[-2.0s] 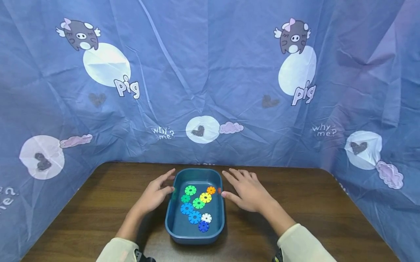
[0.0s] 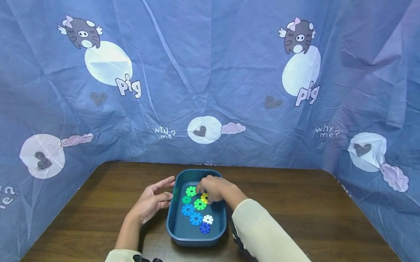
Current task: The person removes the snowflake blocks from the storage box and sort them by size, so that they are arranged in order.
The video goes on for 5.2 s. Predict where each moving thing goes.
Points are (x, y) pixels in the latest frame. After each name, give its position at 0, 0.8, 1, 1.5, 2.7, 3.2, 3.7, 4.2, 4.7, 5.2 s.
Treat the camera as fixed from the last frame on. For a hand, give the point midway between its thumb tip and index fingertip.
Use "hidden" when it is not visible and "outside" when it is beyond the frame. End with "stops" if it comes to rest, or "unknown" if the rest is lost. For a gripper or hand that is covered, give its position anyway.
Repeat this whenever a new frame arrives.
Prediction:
large yellow snowflake block: (205, 198) (205, 198) (202, 195) (206, 181) (238, 180) stops
right hand: (201, 195) (201, 193) (199, 189) (205, 175) (238, 175) (238, 175) (232, 168) (213, 170) (197, 183) (193, 197)

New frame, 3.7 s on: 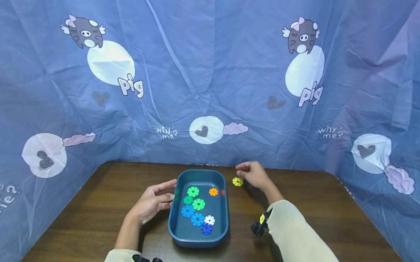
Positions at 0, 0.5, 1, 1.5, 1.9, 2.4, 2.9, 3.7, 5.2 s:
large green snowflake block: (198, 205) (198, 205) (198, 205) (198, 205) (198, 204) (198, 202) (196, 193) (234, 172) (248, 182)
right hand: (234, 169) (214, 170) (199, 184) (194, 197) (195, 201) (196, 198) (195, 188) (231, 168) (249, 179)

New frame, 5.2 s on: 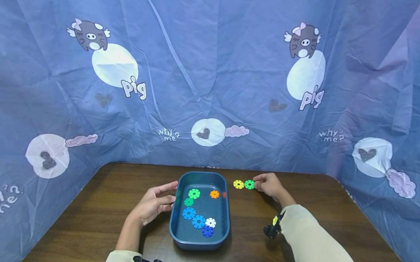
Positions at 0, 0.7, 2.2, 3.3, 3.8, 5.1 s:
large blue snowflake block: (198, 222) (198, 222) (198, 222) (198, 220) (204, 199) (256, 175)
right hand: (250, 182) (241, 170) (191, 219) (194, 212) (200, 192) (252, 170)

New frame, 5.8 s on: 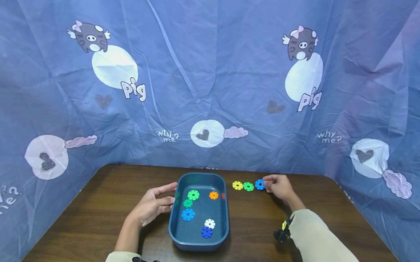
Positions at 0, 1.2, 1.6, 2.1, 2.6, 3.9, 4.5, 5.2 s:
right hand: (260, 180) (257, 179) (242, 171) (218, 168) (197, 181) (192, 198) (192, 196) (194, 186)

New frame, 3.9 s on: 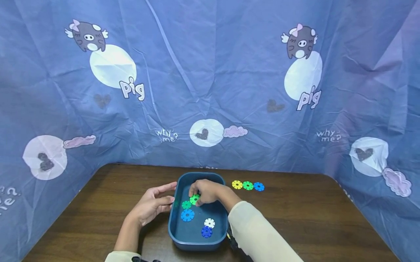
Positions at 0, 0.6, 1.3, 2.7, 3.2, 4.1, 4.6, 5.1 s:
large green snowflake block: (195, 199) (195, 198) (195, 193) (260, 177) (270, 184) (269, 188) stops
right hand: (192, 198) (192, 196) (193, 186) (256, 171) (267, 179) (268, 181) (251, 171) (223, 175)

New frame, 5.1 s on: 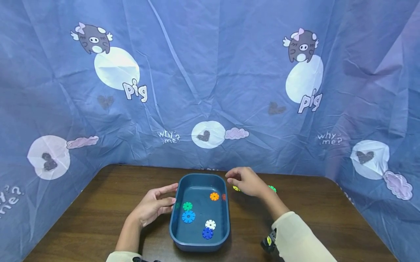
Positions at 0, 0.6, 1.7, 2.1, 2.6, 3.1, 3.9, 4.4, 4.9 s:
large blue snowflake block: (188, 217) (188, 217) (187, 217) (191, 217) (197, 213) (202, 198) (244, 177) (269, 180) (281, 186)
right hand: (224, 177) (199, 195) (184, 212) (188, 213) (193, 208) (198, 193) (239, 173) (264, 175) (277, 182)

